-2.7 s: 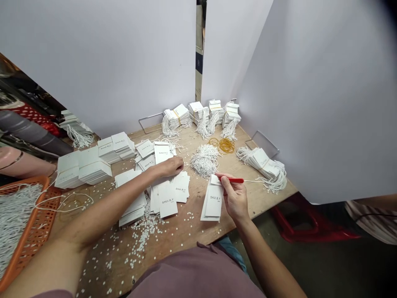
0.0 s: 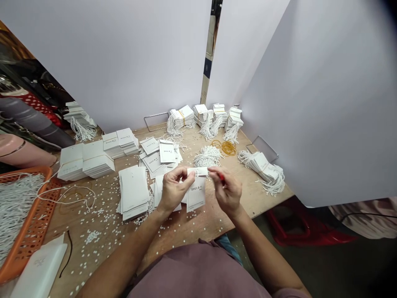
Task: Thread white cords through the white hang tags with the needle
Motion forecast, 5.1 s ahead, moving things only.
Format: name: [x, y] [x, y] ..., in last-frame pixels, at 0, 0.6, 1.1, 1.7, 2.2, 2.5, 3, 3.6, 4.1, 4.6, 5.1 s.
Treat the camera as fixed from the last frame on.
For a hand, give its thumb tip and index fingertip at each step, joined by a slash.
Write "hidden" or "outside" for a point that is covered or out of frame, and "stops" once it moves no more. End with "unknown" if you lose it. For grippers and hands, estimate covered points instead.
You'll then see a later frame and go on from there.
red-handled needle: [221, 176] [210, 171] [205, 180] [196, 180] [194, 179] [196, 177] [198, 175] [208, 175] [199, 176] [203, 170] [178, 213]
folded white hang tag set: [196, 190] [186, 182] [190, 183] [187, 185] [185, 189] [186, 186] [185, 185] [181, 185] [176, 195] [179, 204] [175, 213]
white cord: [202, 171] [195, 173] [195, 171] hidden hidden hidden [189, 171] [200, 181] [196, 186] [192, 183] hidden
left hand: [195, 173]/[187, 183] [194, 180]/[192, 186] [189, 178]/[189, 182] [187, 178]/[185, 184] [184, 184]/[187, 182] [184, 184]/[188, 180] [185, 180]/[186, 175] [179, 190]/[190, 181] [182, 189]/[188, 188] [184, 190]/[186, 190] [186, 191]/[187, 190]
right hand: [211, 176]/[208, 170] [197, 175]/[196, 178] [193, 183]/[194, 176] [192, 181]/[188, 174] [190, 181]/[186, 178] [185, 181]/[186, 176] [188, 177]/[188, 179] [189, 186]/[189, 176] [186, 188]/[189, 187] [196, 175]/[196, 178] [191, 181]/[187, 184]

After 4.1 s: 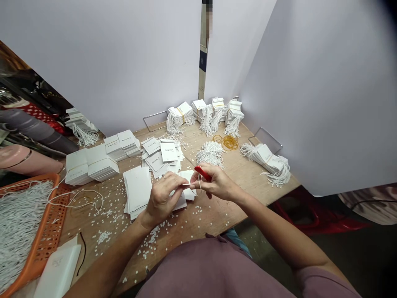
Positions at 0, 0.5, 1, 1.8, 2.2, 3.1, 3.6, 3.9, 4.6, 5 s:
red-handled needle: [202, 172] [205, 166] [183, 210] [192, 175] [179, 181] [208, 173] [205, 171] [210, 170] [217, 166] [210, 165]
folded white hang tag set: [181, 192] [184, 201] [180, 210] [164, 153] stops
printed white tag: hidden hidden hidden [177, 195] [176, 198] [197, 192] [205, 200] [198, 189] [199, 186] [193, 184]
blank white backing card: [138, 189] [138, 189] [138, 189] [138, 189] [135, 190] [145, 200] [192, 194] [197, 184] [193, 170] [193, 175]
blank white backing card: hidden hidden hidden hidden hidden [151, 203] [189, 199] [181, 193] [178, 196] [178, 196]
left hand: [185, 187]/[191, 185] [187, 187]/[189, 188] [189, 188]/[190, 187] [146, 156]/[142, 149] [136, 190]/[134, 175] [148, 183]/[146, 173] [184, 183]/[180, 175] [170, 175]/[166, 172] [185, 168]/[186, 169] [184, 170]/[188, 171]
right hand: [189, 185]/[192, 184] [198, 171]/[199, 174] [194, 178]/[190, 181] [186, 182]/[187, 176] [178, 190]/[179, 187] [200, 179]/[197, 175] [200, 179]/[197, 184] [201, 171]/[205, 180] [207, 171]/[207, 163] [196, 172]/[198, 164]

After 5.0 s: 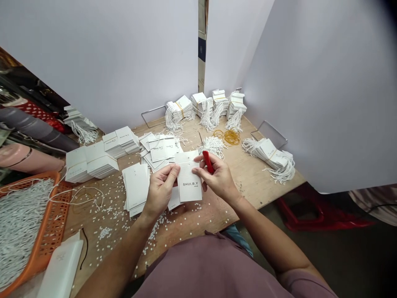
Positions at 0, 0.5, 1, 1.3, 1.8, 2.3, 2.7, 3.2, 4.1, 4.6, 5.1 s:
red-handled needle: [208, 162] [204, 159] [207, 166] [203, 167] [224, 175] [254, 176] [256, 177] [256, 176] [234, 152] [218, 156] [229, 161]
printed white tag: [190, 182] [188, 181] [187, 189] [185, 190] [189, 190] [235, 194] [239, 197] [239, 195] [226, 173] [212, 180] [195, 182]
blank white backing card: [188, 174] [187, 172] [187, 184] [184, 187] [189, 187] [235, 191] [239, 195] [240, 193] [226, 171] [211, 179] [195, 180]
white cord: hidden hidden hidden hidden hidden hidden hidden [214, 157] [212, 151] [192, 155] [200, 161]
left hand: [180, 168]/[185, 169] [180, 168]/[183, 167] [178, 167]/[183, 167] [184, 171]/[184, 169] [188, 174]/[188, 172] [202, 173]/[204, 171] [202, 153]/[207, 154] [213, 160]/[214, 165] [211, 148]/[209, 153] [191, 156]/[189, 153] [197, 166]/[197, 169]
right hand: [193, 169]/[196, 161] [190, 167]/[193, 160] [195, 170]/[190, 170] [191, 170]/[189, 172] [211, 173]/[203, 172] [239, 172]/[232, 170] [244, 172]/[235, 172] [244, 173]/[236, 172] [225, 148]/[217, 150] [210, 153]/[202, 156] [213, 159]/[207, 158]

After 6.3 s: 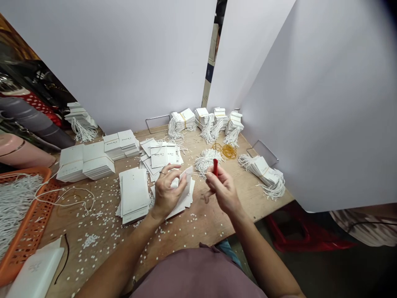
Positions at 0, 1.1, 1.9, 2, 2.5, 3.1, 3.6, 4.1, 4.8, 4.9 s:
red-handled needle: [215, 166] [204, 179] [224, 144] [217, 147] [190, 178] [191, 179] [215, 170] [204, 177] [221, 176] [225, 176]
printed white tag: [183, 180] [184, 199] [172, 180] [162, 160] [156, 158] stops
blank white backing card: [184, 178] [184, 198] [171, 179] [162, 159] [156, 158] stops
blank white backing card: [177, 202] [177, 202] [177, 202] [177, 202] [177, 202] [170, 196] [170, 193] [167, 190] [180, 203] [179, 200]
white cord: [199, 172] [200, 186] [183, 152] [175, 145] hidden hidden hidden hidden hidden hidden
printed white tag: hidden hidden hidden [187, 190] [187, 190] [184, 190] [196, 180] [191, 195] [205, 191] [208, 189]
left hand: [186, 177]/[186, 178] [187, 194]/[194, 191] [175, 165]/[174, 164] [163, 149]/[161, 150] [150, 151]/[145, 146] [156, 190]/[154, 178] [166, 183]/[164, 177] [163, 174]/[166, 172] [187, 204]/[180, 195] [185, 196]/[181, 195]
right hand: [207, 174]/[207, 176] [196, 184]/[199, 187] [208, 147]/[211, 151] [204, 150]/[204, 152] [188, 184]/[187, 181] [190, 188]/[192, 185] [206, 171]/[205, 171] [192, 181]/[194, 182] [211, 179]/[212, 180] [214, 178]/[215, 179]

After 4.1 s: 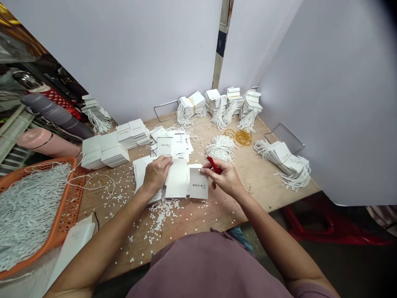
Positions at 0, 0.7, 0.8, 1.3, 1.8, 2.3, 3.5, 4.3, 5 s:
red-handled needle: [213, 165] [233, 164] [237, 164] [212, 164] [211, 165] [211, 174] [268, 185] [276, 172] [244, 150]
blank white backing card: [177, 178] [190, 190] [189, 188] [195, 184] [193, 186] [196, 192] [255, 198] [258, 188] [240, 175]
printed white tag: [198, 184] [214, 180] [217, 178] [197, 188] [193, 190] [197, 193] [258, 199] [264, 189] [244, 173]
white cord: hidden hidden hidden hidden hidden hidden [217, 154] [227, 133] [221, 150]
left hand: [172, 162]/[175, 160] [196, 191]/[190, 182] [194, 183]/[191, 182] [189, 171]/[195, 174] [187, 169]/[193, 173] [192, 176]/[195, 177] [218, 157]/[218, 157] [235, 121]/[230, 127] [221, 150]/[218, 153]
right hand: [201, 170]/[203, 170] [221, 167]/[223, 168] [225, 166]/[226, 167] [199, 170]/[203, 174] [199, 171]/[197, 165] [204, 173]/[204, 180] [251, 179]/[247, 176] [262, 166]/[258, 166] [236, 148]/[230, 149]

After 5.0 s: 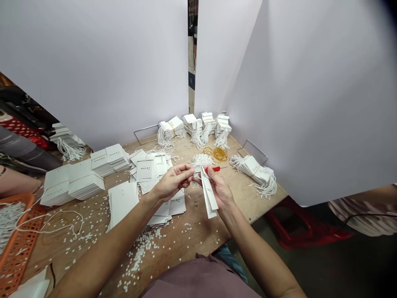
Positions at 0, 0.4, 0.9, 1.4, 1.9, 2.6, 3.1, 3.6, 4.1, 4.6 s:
red-handled needle: [216, 169] [215, 171] [212, 172] [205, 173] [212, 176] [198, 192] [211, 179] [210, 186] [196, 188] [215, 159]
blank white backing card: [208, 194] [197, 194] [197, 193] [193, 195] [188, 194] [181, 198] [173, 196] [173, 199] [173, 208] [182, 225]
printed white tag: [210, 192] [198, 194] [199, 192] [194, 194] [189, 195] [181, 199] [173, 197] [174, 200] [174, 208] [182, 225]
white cord: [196, 171] [189, 172] [187, 176] [184, 176] [190, 176] [188, 184] [192, 188] [197, 193] [195, 203] [198, 184]
left hand: [196, 171]/[194, 173] [190, 173]/[190, 175] [186, 175]/[186, 177] [183, 175]/[184, 174] [191, 186]/[189, 186] [184, 186]/[186, 192] [175, 185]/[170, 197] [179, 202]/[187, 194] [180, 206]/[189, 202] [180, 203]/[182, 201]
right hand: [208, 168]/[205, 169] [205, 170]/[204, 170] [203, 170]/[202, 171] [195, 172]/[192, 173] [198, 176]/[198, 175] [194, 191]/[189, 180] [203, 188]/[203, 194] [191, 199]/[186, 187] [189, 194]/[192, 196] [203, 160]/[208, 163]

